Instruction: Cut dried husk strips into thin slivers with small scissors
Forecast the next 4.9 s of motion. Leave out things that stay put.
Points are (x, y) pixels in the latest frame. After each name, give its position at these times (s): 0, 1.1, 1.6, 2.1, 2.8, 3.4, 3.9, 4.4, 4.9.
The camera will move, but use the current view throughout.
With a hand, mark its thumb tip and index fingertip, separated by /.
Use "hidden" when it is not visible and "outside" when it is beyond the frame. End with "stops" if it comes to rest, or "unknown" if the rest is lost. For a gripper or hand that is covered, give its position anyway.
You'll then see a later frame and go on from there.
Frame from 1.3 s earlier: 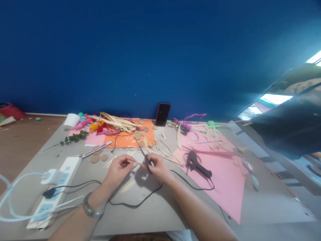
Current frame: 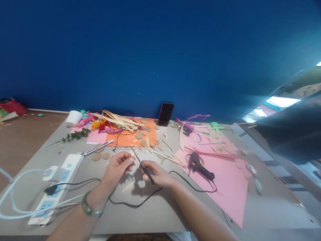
small black-handled scissors: (142, 165) (142, 168) (146, 159) (143, 163) (144, 161) (141, 169) (141, 169) (144, 161) (141, 167)
right hand: (141, 178)/(145, 175) (140, 179)/(147, 178) (141, 166)/(144, 169) (140, 171)/(146, 172) (140, 169)/(146, 171) (141, 178)/(145, 178) (139, 179)/(146, 179) (144, 171)/(146, 173) (141, 178)/(146, 177)

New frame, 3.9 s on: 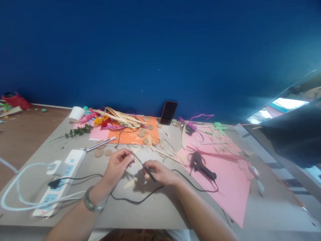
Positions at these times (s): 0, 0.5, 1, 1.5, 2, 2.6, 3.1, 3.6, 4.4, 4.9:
small black-handled scissors: (143, 166) (147, 159) (144, 165) (143, 165) (144, 165) (145, 166) (146, 158) (147, 157) (147, 159) (147, 162)
leaf-shaped dried husk piece: (136, 159) (135, 155) (135, 155) (134, 155) (134, 155) (134, 154) (139, 161) (142, 163) (144, 164) (137, 159)
left hand: (133, 155)/(132, 160) (133, 154)/(132, 159) (133, 153)/(131, 156) (133, 153)/(131, 156) (133, 153)/(132, 157) (133, 154)/(131, 158) (137, 156)/(137, 160) (136, 153)/(139, 157) (144, 163)/(143, 165) (138, 157)/(136, 161)
right hand: (142, 176)/(149, 177) (147, 168)/(148, 170) (144, 176)/(149, 175) (143, 176)/(150, 175) (143, 176)/(150, 175) (144, 177)/(152, 176) (143, 167)/(148, 168) (143, 166)/(149, 167) (146, 166)/(147, 170) (147, 174)/(152, 172)

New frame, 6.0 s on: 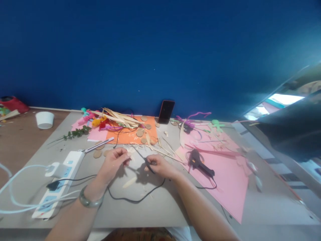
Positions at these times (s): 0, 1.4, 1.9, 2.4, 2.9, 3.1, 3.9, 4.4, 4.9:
small black-handled scissors: (146, 161) (152, 148) stops
leaf-shaped dried husk piece: (130, 156) (132, 160) (130, 177) (129, 178) (129, 176) (128, 176) (127, 175) (127, 175) (127, 180)
left hand: (130, 153)/(128, 160) (132, 161)/(130, 160) (128, 172)/(129, 175) (127, 173)/(129, 175) (128, 169)/(128, 172) (128, 169)/(128, 172) (123, 169)/(126, 170) (126, 171)/(128, 173) (126, 153)/(127, 153)
right hand: (144, 168)/(152, 168) (149, 153)/(152, 159) stops

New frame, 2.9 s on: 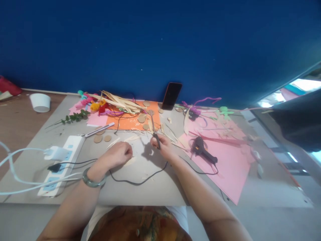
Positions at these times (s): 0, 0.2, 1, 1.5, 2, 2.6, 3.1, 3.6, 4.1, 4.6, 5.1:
short dried husk strip: hidden hidden hidden hidden hidden (136, 145) (136, 145) (136, 144) (136, 142) (146, 148) (148, 143)
left hand: (129, 154)/(130, 157) (130, 154)/(129, 157) (125, 154)/(128, 155) (128, 156)/(130, 158) (127, 139)/(128, 139) (131, 137)/(129, 139) (126, 137)/(128, 138) (133, 142)/(134, 144) (134, 141)/(133, 143) (145, 150)/(142, 150) (147, 144)/(143, 144)
right hand: (151, 139)/(154, 145) (151, 139)/(154, 145) (152, 139)/(154, 145) (151, 138)/(154, 145) (150, 138)/(153, 145) (150, 138)/(155, 145) (150, 137)/(154, 144) (150, 137)/(154, 144) (148, 139)/(153, 144) (148, 144)/(154, 144) (151, 137)/(153, 137)

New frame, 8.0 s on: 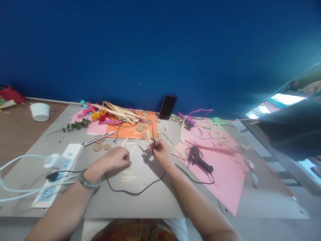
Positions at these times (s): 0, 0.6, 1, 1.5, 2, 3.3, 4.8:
narrow dried husk strip: hidden hidden hidden (124, 143) (124, 143) (124, 143) (138, 151)
left hand: (127, 162)/(126, 164) (124, 148)/(125, 151) (112, 148)/(112, 150) (116, 151)/(117, 153) (122, 155)/(124, 152) (118, 149)/(118, 151) (137, 156)/(135, 153)
right hand: (148, 146)/(155, 147) (148, 146)/(155, 148) (147, 147)/(154, 148) (147, 147)/(154, 148) (147, 147)/(154, 148) (147, 147)/(153, 149) (143, 151)/(144, 153)

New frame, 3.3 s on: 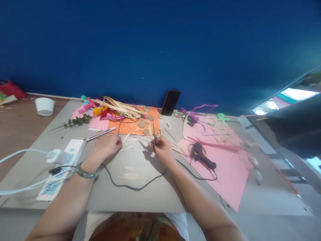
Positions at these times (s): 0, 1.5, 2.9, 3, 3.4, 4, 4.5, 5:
small black-handled scissors: (154, 139) (152, 142) (143, 151) stops
narrow dried husk strip: (125, 140) (140, 147) (136, 139) stops
left hand: (120, 145)/(120, 147) (139, 152)/(137, 149) (137, 141)/(136, 143) stops
right hand: (149, 143)/(156, 145) (145, 148)/(146, 150) (141, 160)/(145, 159) (141, 160)/(146, 160) (141, 160)/(148, 160) (142, 159)/(149, 159) (142, 160)/(148, 160) (142, 157)/(151, 158)

